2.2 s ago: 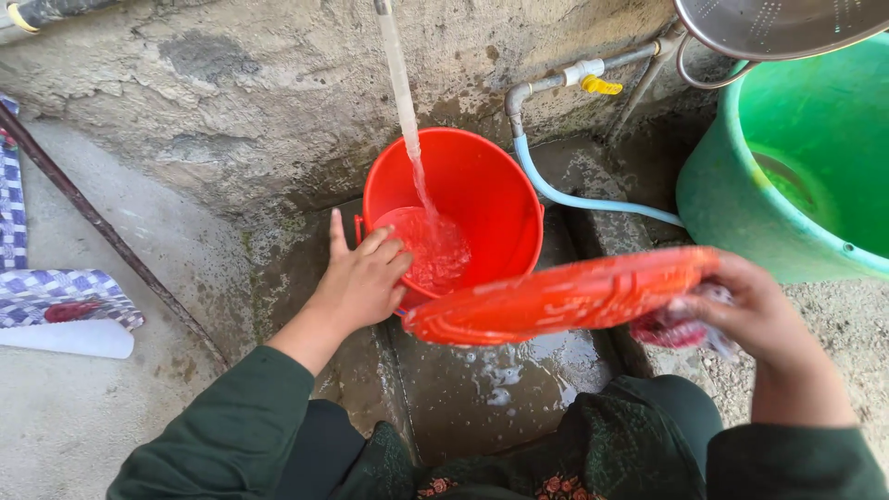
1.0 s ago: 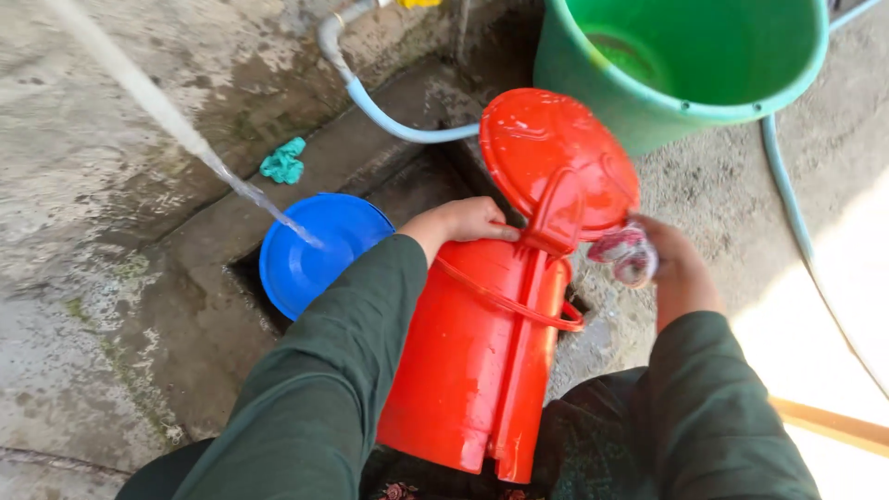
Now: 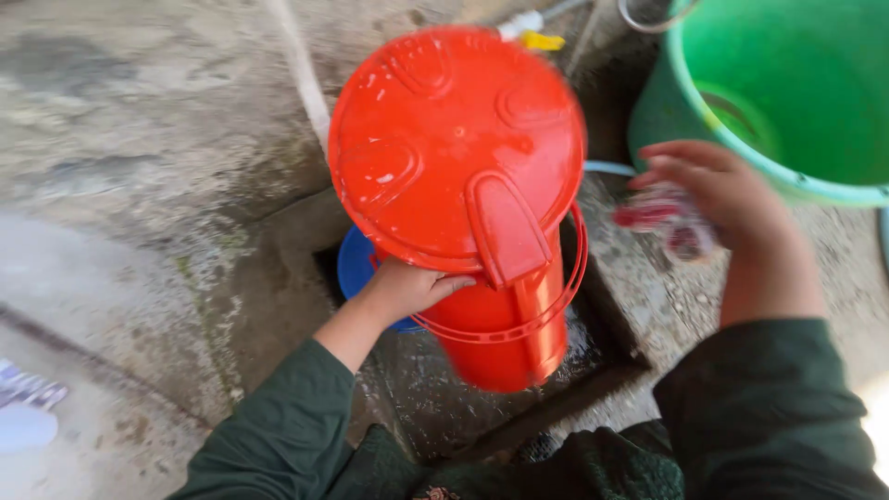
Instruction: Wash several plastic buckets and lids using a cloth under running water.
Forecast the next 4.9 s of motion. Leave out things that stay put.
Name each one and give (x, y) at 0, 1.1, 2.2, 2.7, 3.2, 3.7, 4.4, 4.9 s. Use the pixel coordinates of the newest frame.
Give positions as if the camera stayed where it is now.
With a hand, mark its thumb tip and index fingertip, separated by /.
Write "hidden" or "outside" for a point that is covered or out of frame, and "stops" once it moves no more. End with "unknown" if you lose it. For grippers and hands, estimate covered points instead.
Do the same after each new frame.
red plastic pedal bin with hinged lid: (472, 215) (441, 281) (349, 275) (255, 271) (333, 207) (337, 265) (277, 263) (310, 275)
red and white cloth: (670, 222) (670, 383) (494, 326) (478, 329) (495, 336) (506, 341) (509, 352) (516, 349)
left hand: (473, 284)/(476, 254) (423, 278)/(417, 288) (273, 274)/(271, 268) (185, 284)/(196, 276) (263, 215)/(256, 208) (258, 297)/(261, 281) (170, 332)/(177, 322) (195, 324)/(203, 318)
right hand: (657, 166)/(642, 159) (651, 323)/(644, 311) (477, 292)/(480, 269) (460, 295)/(459, 274) (483, 301)/(479, 288) (496, 303)/(491, 290) (500, 309)/(491, 290) (511, 309)/(502, 292)

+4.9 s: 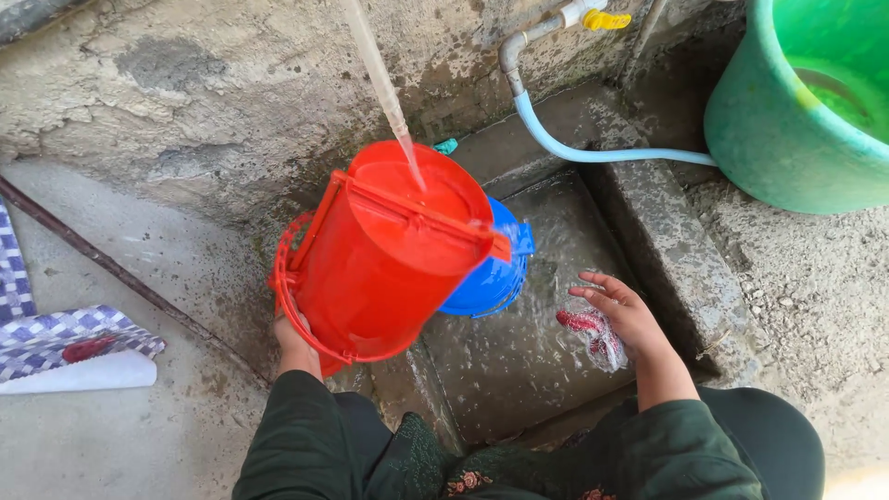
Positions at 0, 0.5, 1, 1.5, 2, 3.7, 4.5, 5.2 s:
red plastic pedal bin with hinged lid: (386, 257) (361, 218) (385, 233) (437, 287) (581, 258) (695, 257) stops
white floral bin with blue lid: (486, 271) (486, 271) (486, 271) (486, 271) (486, 271) (486, 271) (503, 250) (527, 268)
red and white cloth: (594, 335) (593, 348) (590, 340) (647, 329) (662, 366) (681, 386) (633, 376) (634, 331)
left hand: (286, 298)/(293, 292) (280, 284)/(297, 271) (282, 280)/(303, 271) (383, 314)/(381, 325) (613, 318)/(631, 303) unknown
right hand: (590, 293)/(580, 277) (590, 307)/(581, 291) (586, 301)/(578, 287) (657, 286)/(650, 273) (666, 305)/(667, 310) (718, 338)/(705, 344) (622, 335)/(631, 335) (645, 286)/(633, 293)

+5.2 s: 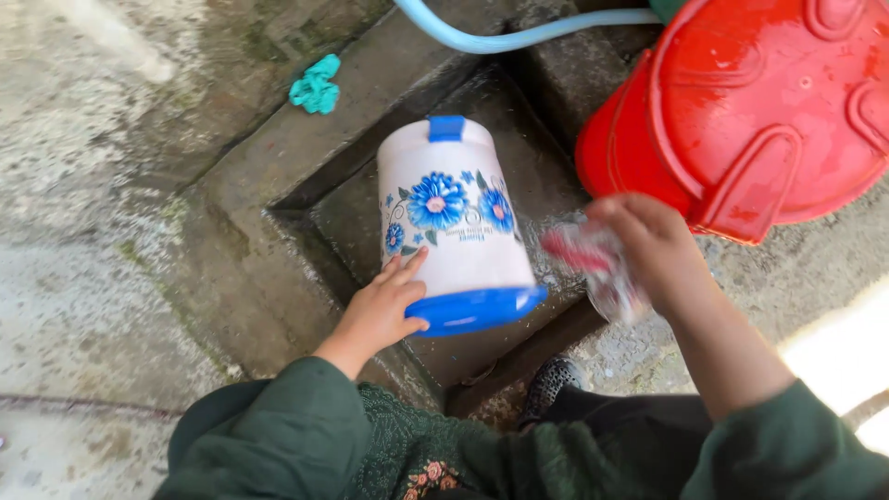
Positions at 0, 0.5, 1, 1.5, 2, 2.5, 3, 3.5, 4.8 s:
white floral bin with blue lid: (453, 229) (437, 254) (433, 261) (434, 261) (441, 256) (448, 260) stops
red and white cloth: (597, 267) (491, 213) (479, 208) (433, 201) (494, 263) (497, 246) (504, 226) (513, 264) (488, 241)
left hand: (422, 323)/(412, 298) (383, 314)/(387, 307) (385, 321)/(386, 324) (382, 319)/(384, 321) (393, 329)/(401, 302) (445, 306)/(438, 228) stops
right hand: (601, 210)/(589, 218) (472, 241)/(469, 222) (462, 237)/(471, 213) (432, 229)/(434, 214) (468, 279)/(486, 264) (469, 255)/(482, 241) (505, 254)/(504, 233) (515, 264)/(520, 248) (501, 245)/(497, 236)

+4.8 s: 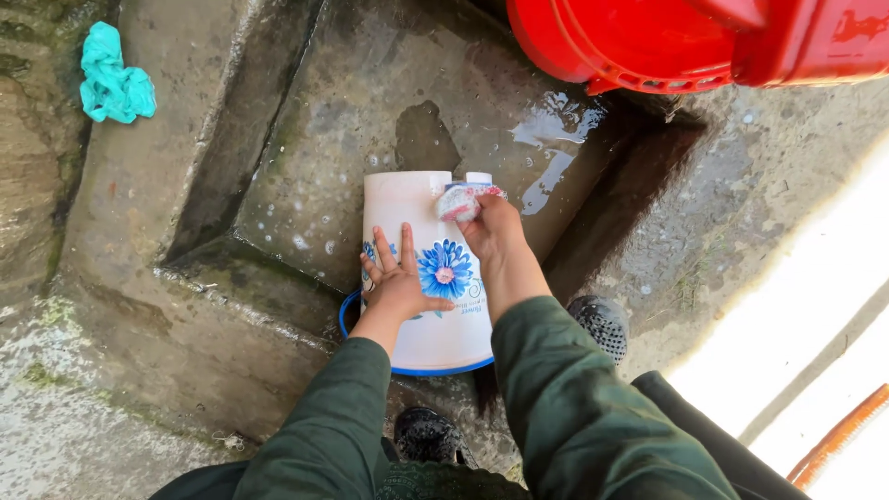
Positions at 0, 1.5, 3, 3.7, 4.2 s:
white floral bin with blue lid: (428, 272) (432, 275) (425, 276) (366, 117) (284, 60)
red and white cloth: (465, 201) (522, 215) (511, 342) (669, 217) (682, 233)
left hand: (451, 313)/(402, 224) (455, 314)/(407, 224) (424, 381)/(417, 346) (305, 193)/(301, 179) (237, 136)/(200, 138)
right hand: (482, 199)/(473, 189) (537, 205)/(525, 191) (490, 333)/(496, 338) (661, 204)/(647, 190) (709, 208)/(686, 194)

